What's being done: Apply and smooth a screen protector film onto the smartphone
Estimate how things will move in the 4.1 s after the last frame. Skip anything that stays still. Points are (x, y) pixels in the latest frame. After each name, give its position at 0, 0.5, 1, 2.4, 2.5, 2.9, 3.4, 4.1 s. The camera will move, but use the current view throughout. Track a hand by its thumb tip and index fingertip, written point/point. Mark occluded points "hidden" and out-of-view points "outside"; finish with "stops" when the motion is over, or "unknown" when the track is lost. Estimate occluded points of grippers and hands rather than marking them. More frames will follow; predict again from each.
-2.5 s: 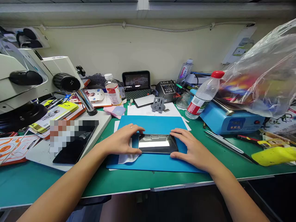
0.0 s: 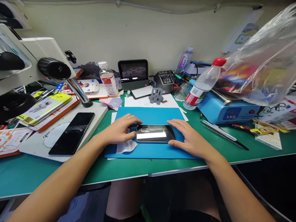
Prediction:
white cleaning cloth: (126, 146) (126, 146) (126, 144) (145, 130) (150, 130) (155, 134) (165, 132) (161, 130)
left hand: (134, 132)/(143, 125) (133, 124)/(135, 121) (128, 134)/(124, 136) (150, 153)/(148, 131) (156, 156)/(152, 132) (165, 168)/(158, 138) (176, 158)/(168, 135) (184, 160)/(165, 137)
right hand: (168, 143)/(166, 122) (168, 141)/(166, 122) (169, 140)/(167, 119) (170, 141)/(167, 120) (170, 141)/(167, 120) (170, 141)/(167, 120) (179, 135)/(166, 123) (181, 134)/(166, 122)

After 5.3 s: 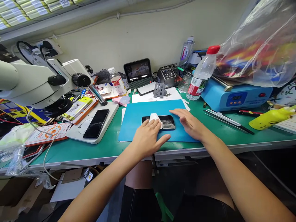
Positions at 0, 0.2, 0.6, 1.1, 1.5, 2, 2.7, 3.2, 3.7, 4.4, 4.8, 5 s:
white cleaning cloth: (154, 118) (152, 117) (156, 116) (160, 114) (156, 118) (157, 119) (168, 115) (166, 115) (165, 116) (168, 115) (162, 122) (162, 122)
left hand: (171, 136)/(163, 124) (164, 134)/(159, 124) (165, 132)/(163, 122) (168, 130)/(167, 121) (158, 135)/(163, 126) (158, 138)/(164, 125) (172, 134)/(174, 121) (171, 131)/(174, 119) (169, 133)/(172, 121) (172, 132)/(175, 120) (164, 145)/(168, 128) (163, 144)/(169, 128)

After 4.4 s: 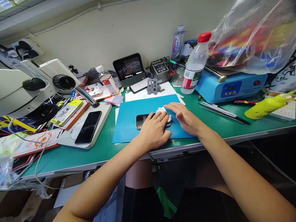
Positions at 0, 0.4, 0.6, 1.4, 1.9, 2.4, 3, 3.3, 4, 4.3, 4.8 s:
white cleaning cloth: (162, 111) (156, 119) (156, 119) (145, 119) (158, 114) (137, 117) (137, 117) (139, 116) (148, 117) (152, 116) (161, 120)
left hand: (167, 129)/(170, 116) (159, 143)/(163, 125) (158, 143)/(164, 125) (146, 139)/(150, 124) (167, 132)/(165, 117) (144, 134)/(145, 121) (144, 133)/(146, 120) (150, 134)/(147, 120) (161, 135)/(157, 123) (159, 131)/(162, 122) (159, 127)/(159, 122)
right hand: (178, 115)/(162, 107) (177, 116)/(161, 107) (177, 116)/(161, 107) (177, 116)/(162, 107) (177, 113)/(163, 107) (165, 124)/(160, 120) (163, 128)/(159, 120) (162, 129)/(158, 120) (169, 120)/(160, 108) (171, 119)/(160, 109) (173, 119)/(160, 110)

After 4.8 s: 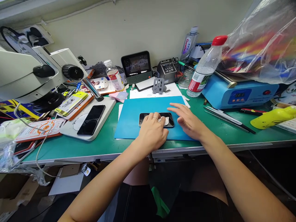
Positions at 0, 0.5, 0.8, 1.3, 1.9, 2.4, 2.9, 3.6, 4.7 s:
white cleaning cloth: (165, 121) (164, 121) (164, 123) (167, 122) (167, 123) (169, 118) (167, 123) (162, 124) (155, 116)
left hand: (163, 127)/(163, 122) (161, 127)/(162, 122) (162, 130)/(163, 124) (164, 129)/(165, 123) (162, 131)/(166, 123) (166, 125)/(168, 119) (164, 131)/(166, 122) (158, 132)/(161, 123) (155, 122)/(155, 116)

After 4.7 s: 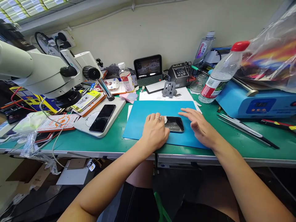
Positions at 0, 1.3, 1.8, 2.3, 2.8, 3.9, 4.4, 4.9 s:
white cleaning cloth: (165, 120) (172, 122) (174, 123) (184, 125) (179, 130) (173, 128) (176, 118) (180, 120)
left hand: (165, 126)/(164, 120) (170, 126)/(168, 125) (173, 126)/(169, 127) (184, 128)/(179, 127) (180, 135)/(178, 130) (174, 128)/(171, 134) (172, 116)/(173, 115) (179, 123)/(173, 123)
right hand: (193, 124)/(176, 115) (193, 124)/(177, 115) (193, 124)/(176, 115) (194, 124)/(177, 115) (196, 124)/(178, 115) (190, 118)/(180, 113) stops

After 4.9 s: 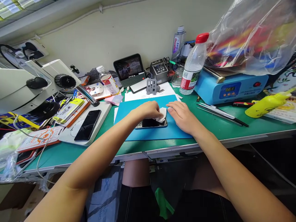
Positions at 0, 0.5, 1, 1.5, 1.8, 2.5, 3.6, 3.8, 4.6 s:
white cleaning cloth: (162, 114) (159, 114) (158, 113) (156, 111) (163, 113) (161, 116) (159, 115) (162, 114) (165, 119)
left hand: (161, 117)/(156, 118) (157, 116)/(153, 117) (157, 116)/(154, 117) (156, 115)/(153, 115) (161, 115)/(158, 114) (160, 118)/(156, 120) (158, 117)/(155, 118) (161, 117)/(158, 117) (164, 121)/(162, 122)

